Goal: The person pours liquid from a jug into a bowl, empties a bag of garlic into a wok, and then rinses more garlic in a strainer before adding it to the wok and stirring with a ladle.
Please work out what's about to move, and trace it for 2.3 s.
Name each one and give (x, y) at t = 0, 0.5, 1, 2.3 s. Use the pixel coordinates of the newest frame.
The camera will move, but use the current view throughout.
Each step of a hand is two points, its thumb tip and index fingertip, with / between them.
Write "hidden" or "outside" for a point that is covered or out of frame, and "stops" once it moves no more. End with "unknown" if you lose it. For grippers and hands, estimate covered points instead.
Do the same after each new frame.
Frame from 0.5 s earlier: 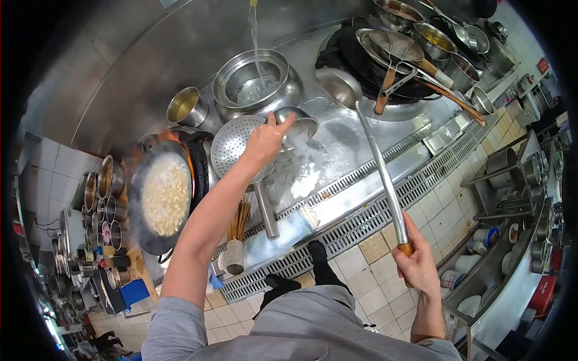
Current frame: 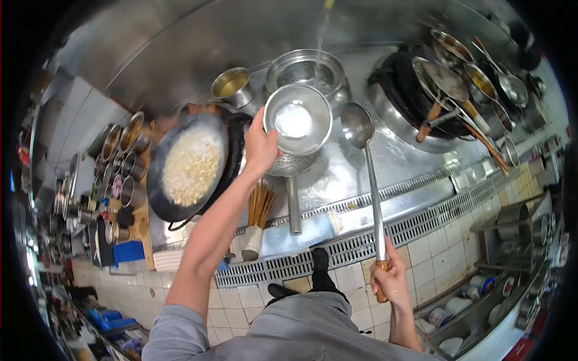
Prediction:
small stainless steel bowl: (298, 118) (171, 262) (165, 354) (118, 338)
long steel ladle with wooden grip: (373, 185) (272, 210) hidden hidden
left hand: (275, 131)/(271, 104) (166, 288)/(154, 270) outside (120, 342)/(124, 345)
right hand: (374, 269)/(384, 237) (284, 270)/(293, 245) (264, 272)/(270, 265) (126, 280)/(127, 278)

